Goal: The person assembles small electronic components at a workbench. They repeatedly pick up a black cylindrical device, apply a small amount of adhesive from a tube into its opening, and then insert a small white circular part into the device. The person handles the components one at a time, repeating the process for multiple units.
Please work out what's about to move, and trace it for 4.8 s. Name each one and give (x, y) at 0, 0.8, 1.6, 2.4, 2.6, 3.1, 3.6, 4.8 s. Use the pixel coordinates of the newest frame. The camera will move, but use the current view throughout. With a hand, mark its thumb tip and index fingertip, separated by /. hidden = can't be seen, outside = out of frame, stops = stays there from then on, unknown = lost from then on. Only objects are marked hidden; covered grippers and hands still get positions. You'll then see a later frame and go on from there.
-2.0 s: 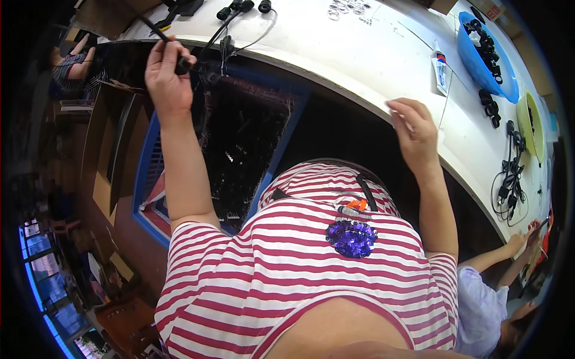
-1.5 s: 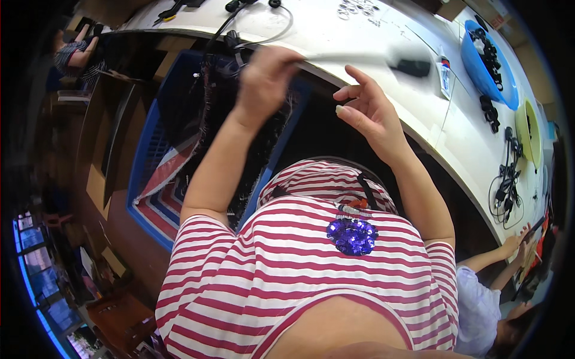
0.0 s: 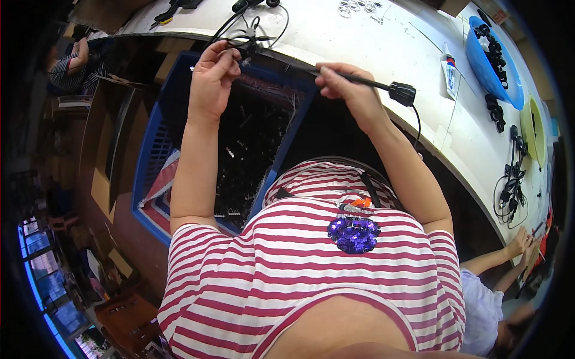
black gooseneck clip lamp: (358, 80) (386, 80) (365, 97) (404, 108) (408, 146) (385, 146) (384, 136) (386, 144)
left hand: (229, 51)/(231, 44) (243, 84)/(236, 74) (364, 65)/(380, 50) (407, 111)/(416, 100) (407, 152)/(418, 134) (386, 160)/(393, 144) (373, 113)/(372, 114) (384, 127)/(379, 125)
right hand: (326, 71)/(319, 69) (370, 73)/(358, 77) (358, 147)/(359, 131) (420, 154)/(426, 140) (416, 137)/(419, 125) (391, 130)/(389, 126) (390, 134)/(390, 127) (396, 133)/(389, 136)

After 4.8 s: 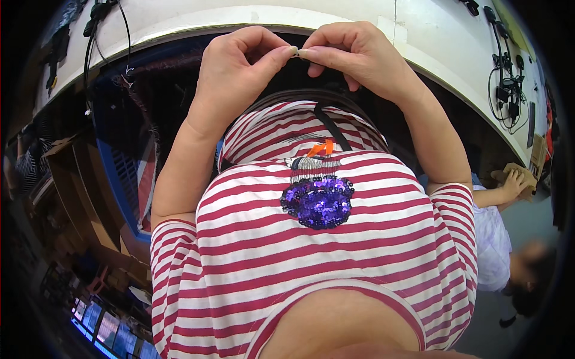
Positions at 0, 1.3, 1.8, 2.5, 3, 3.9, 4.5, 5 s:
black gooseneck clip lamp: (304, 72) (306, 75) (307, 67) (310, 69) (238, 37) (250, 13) (263, 44) (266, 48)
white adhesive tube: outside outside outside outside outside (316, 16) (311, 70) (313, 79)
left hand: (289, 52)/(284, 51) (294, 65)/(294, 64) (291, 48)/(294, 53) (291, 50)/(293, 47) (225, 51)/(253, 30) (292, 12)/(289, 2) (304, 56)/(301, 35) (310, 59)/(302, 52)
right hand: (309, 52)/(306, 58) (316, 66)/(307, 59) (320, 62)/(312, 47) (306, 57)/(299, 46) (302, 81)/(297, 72) outside/(321, 2) (300, 47)/(317, 48) (303, 52)/(322, 63)

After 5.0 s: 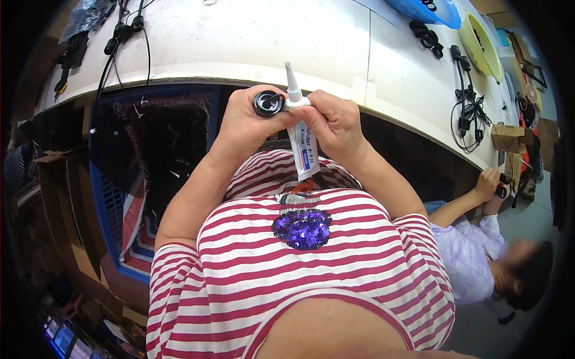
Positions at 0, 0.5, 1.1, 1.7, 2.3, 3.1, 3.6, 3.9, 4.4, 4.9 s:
black gooseneck clip lamp: (268, 104) (269, 103) (273, 104) (273, 117) (274, 116) (279, 107) (287, 98) (278, 97) (265, 97) (281, 82)
white adhesive tube: (302, 130) (302, 133) (362, 131) (366, 135) (346, 138) (349, 128) (369, 84) (352, 31) (357, 20) (357, 20)
left hand: (300, 115)/(294, 109) (300, 116)/(294, 111) (294, 118)/(285, 97) (301, 131)/(286, 125) (290, 125)/(285, 114) (300, 118)/(291, 105) (298, 117)/(303, 93) (295, 116)/(296, 87) (284, 114)/(286, 80) (300, 105)/(304, 58)
right hand: (296, 109)/(309, 117) (295, 109)/(309, 117) (346, 95)/(341, 117) (346, 105)/(350, 135) (314, 104)/(313, 130) (310, 101)/(312, 123) (368, 47)/(357, 62) (356, 8)/(355, 19) (318, 116)/(325, 122) (282, 131)/(285, 134)

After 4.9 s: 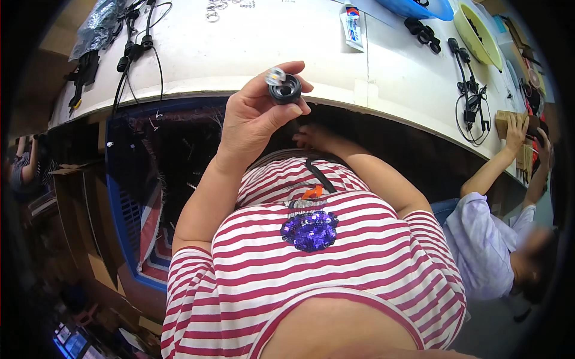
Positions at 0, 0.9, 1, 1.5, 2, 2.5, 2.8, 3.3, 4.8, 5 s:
black gooseneck clip lamp: (286, 92) (238, 105) (214, 110) (206, 104) (255, 94) (282, 91) (298, 98) (292, 98) (322, 113) (321, 116)
small clear round lens: hidden hidden (242, 5) (257, 52) (283, 54) (287, 86) (300, 95) (295, 94) (328, 109) (332, 111)
black ring cap: hidden hidden hidden hidden hidden hidden (441, 46) (432, 37) (384, 86) (338, 125)
left hand: (301, 110)/(300, 67) (240, 124)/(257, 82) (214, 136)/(239, 82) (203, 120)/(220, 79) (254, 109)/(271, 85) (288, 106)/(293, 99) (300, 114)/(305, 105) (299, 112)/(303, 98) (321, 126)/(329, 114) (321, 131)/(325, 124)
right hand: (292, 139)/(295, 142) (259, 24)/(259, 18) (240, 16)/(238, 8) (253, 49)/(261, 47) (285, 60)/(289, 48) (296, 93)/(284, 76) (327, 90)/(314, 67) (419, 36)/(429, 31) (384, 95)/(377, 70) (349, 125)/(338, 98)

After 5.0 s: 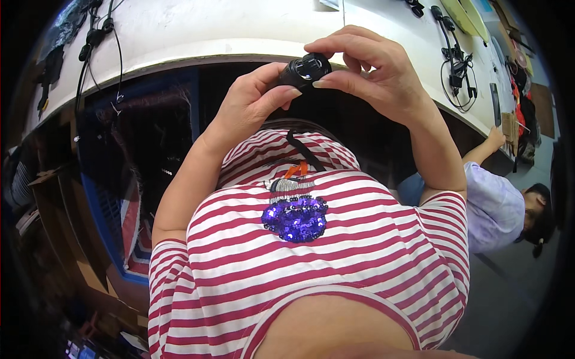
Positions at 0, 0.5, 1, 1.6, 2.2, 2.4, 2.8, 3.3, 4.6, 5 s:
black gooseneck clip lamp: (295, 74) (286, 79) (291, 80) (293, 80) (297, 79) (297, 79) (294, 79) (294, 70) hidden (457, 49)
black ring cap: (314, 66) (296, 69) (303, 70) (305, 76) (313, 73) (314, 72) (310, 70) (310, 60) hidden (452, 9)
left hand: (295, 90)/(299, 84) (294, 92)/(298, 80) (301, 95)/(305, 83) (301, 94)/(306, 81) (304, 96)/(307, 82) (306, 97)/(305, 81) (309, 98)/(304, 82) (308, 88)/(301, 74) (242, 40)/(261, 28) (242, 42)/(255, 29)
right hand: (327, 80)/(313, 49) (311, 88)/(303, 56) (311, 89)/(305, 57) (319, 89)/(301, 57) (313, 98)/(315, 61) (313, 95)/(315, 61) (311, 91)/(325, 67) (309, 76)/(325, 60) unknown

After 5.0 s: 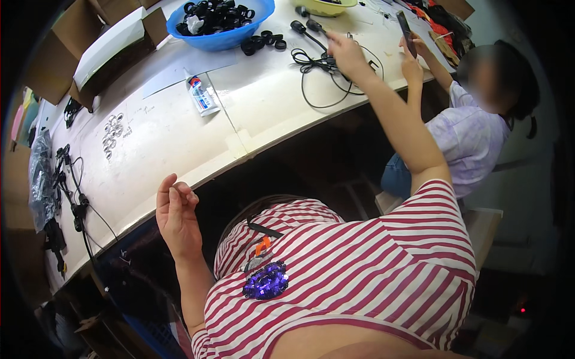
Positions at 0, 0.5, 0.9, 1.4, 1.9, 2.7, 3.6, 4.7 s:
black gooseneck clip lamp: (331, 43) (333, 35) (318, 39) stops
black ring cap: (302, 12) (292, 18) (284, 24) (284, 24) (284, 24) (284, 24) (284, 24) hidden
black gooseneck clip lamp: (75, 182) (75, 182) (74, 179) (53, 207) (100, 235) (180, 233) (177, 230) (236, 216)
left hand: (171, 191)/(174, 175) (102, 192)/(99, 185) (80, 184)/(75, 190) (57, 210)/(59, 196) (103, 278)/(106, 246) (121, 256)/(123, 222) (131, 274)/(117, 232) (237, 223)/(221, 199)
right hand: (332, 40)/(327, 34) (338, 47)/(333, 36) (255, 105)/(243, 96) (222, 136)/(213, 129) (166, 178)/(117, 164) (223, 214)/(230, 216) (242, 204)/(239, 203) (217, 208)/(216, 206)

